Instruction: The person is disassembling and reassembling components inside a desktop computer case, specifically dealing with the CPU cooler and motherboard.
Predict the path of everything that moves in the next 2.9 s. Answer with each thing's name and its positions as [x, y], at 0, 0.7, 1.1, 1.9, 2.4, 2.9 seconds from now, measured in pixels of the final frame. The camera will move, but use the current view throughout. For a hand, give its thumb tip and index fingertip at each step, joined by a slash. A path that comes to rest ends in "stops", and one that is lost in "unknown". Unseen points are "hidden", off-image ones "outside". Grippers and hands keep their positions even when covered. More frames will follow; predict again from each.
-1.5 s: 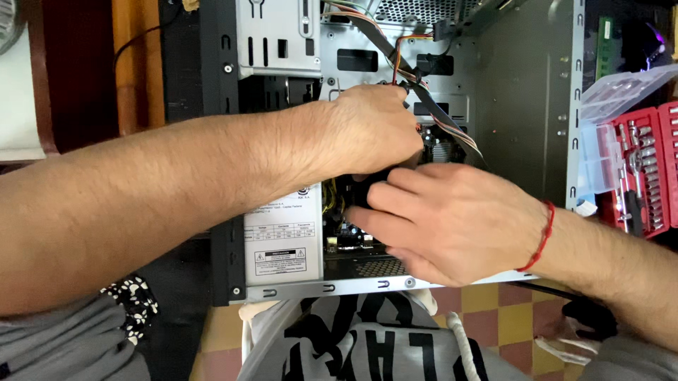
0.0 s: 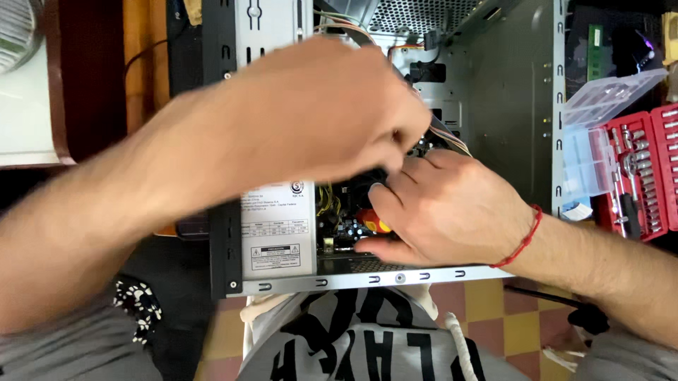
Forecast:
red and yellow screwdriver: [374, 221] [385, 206] [376, 209] [362, 213] hidden hidden
left hand: [392, 157]/[371, 169] [381, 216]/[382, 180] [389, 249]/[404, 190] [383, 143]/[381, 156] [356, 146]/[373, 164] [351, 150]/[370, 163]
right hand: [357, 243]/[410, 210] [385, 243]/[421, 209] [393, 223]/[374, 215] [398, 205]/[375, 206] [380, 231]/[366, 220] [357, 258]/[386, 210]

